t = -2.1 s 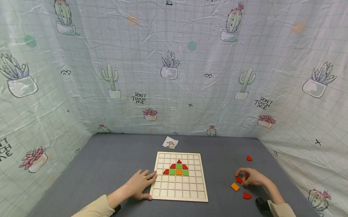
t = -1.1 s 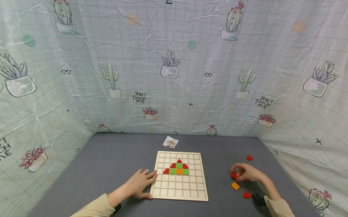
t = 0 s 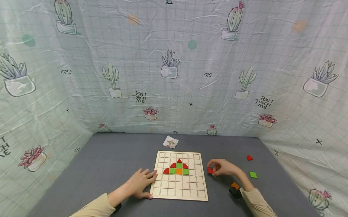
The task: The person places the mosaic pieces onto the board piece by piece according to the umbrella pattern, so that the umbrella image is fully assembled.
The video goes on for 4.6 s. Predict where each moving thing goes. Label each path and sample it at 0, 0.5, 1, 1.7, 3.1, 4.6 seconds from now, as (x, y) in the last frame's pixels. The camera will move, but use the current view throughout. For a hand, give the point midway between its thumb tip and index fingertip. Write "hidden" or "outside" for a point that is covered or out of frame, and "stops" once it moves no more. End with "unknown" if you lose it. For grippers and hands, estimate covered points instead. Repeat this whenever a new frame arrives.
red quarter-circle tile: (210, 171) (202, 171) (195, 171) (192, 172) stops
right hand: (209, 172) (200, 172) (193, 172) (192, 173) (203, 170) (254, 177)

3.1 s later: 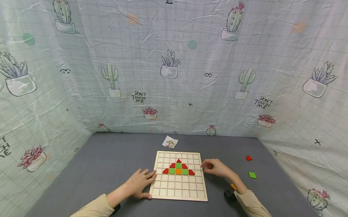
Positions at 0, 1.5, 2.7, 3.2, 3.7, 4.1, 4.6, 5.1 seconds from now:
green square tile: (252, 175) (252, 174) (251, 173) (242, 169) (229, 169) (217, 168) (204, 170) (193, 174)
right hand: (203, 170) (253, 177) (252, 176) (242, 172) (230, 170) (218, 170) (205, 171) (193, 176)

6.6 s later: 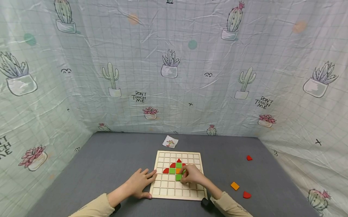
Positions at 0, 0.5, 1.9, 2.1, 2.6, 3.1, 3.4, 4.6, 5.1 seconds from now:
right hand: (179, 179) (179, 179) (202, 175) (208, 175) (223, 179) (234, 183) (236, 186) (234, 185) (232, 183)

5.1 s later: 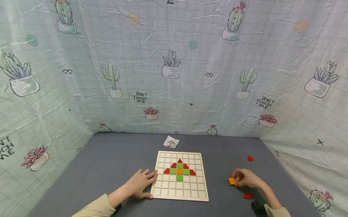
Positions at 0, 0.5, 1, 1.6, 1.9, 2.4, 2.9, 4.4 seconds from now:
orange square tile: (232, 181) (225, 178) (215, 177) (200, 175) (193, 177) (185, 181) (180, 183) (179, 184)
right hand: (233, 183) (226, 180) (216, 178) (200, 177) (194, 179) (186, 182) (182, 185) (182, 185)

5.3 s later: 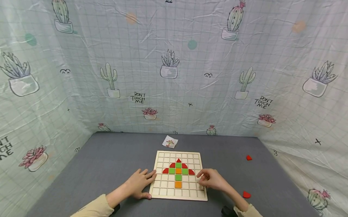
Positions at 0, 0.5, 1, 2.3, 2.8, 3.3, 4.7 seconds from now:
red quarter-circle tile: (246, 195) (246, 195) (246, 195) (243, 190) (242, 190) (238, 187) (195, 187)
right hand: (197, 182) (217, 184) (238, 187) (240, 193) (239, 193) (235, 190) (193, 190)

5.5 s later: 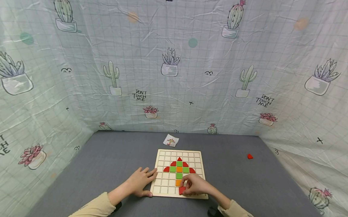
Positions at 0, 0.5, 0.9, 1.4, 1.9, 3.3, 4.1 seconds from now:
right hand: (181, 193) (180, 192) (181, 191) (182, 190) (181, 191) (226, 160) (253, 155)

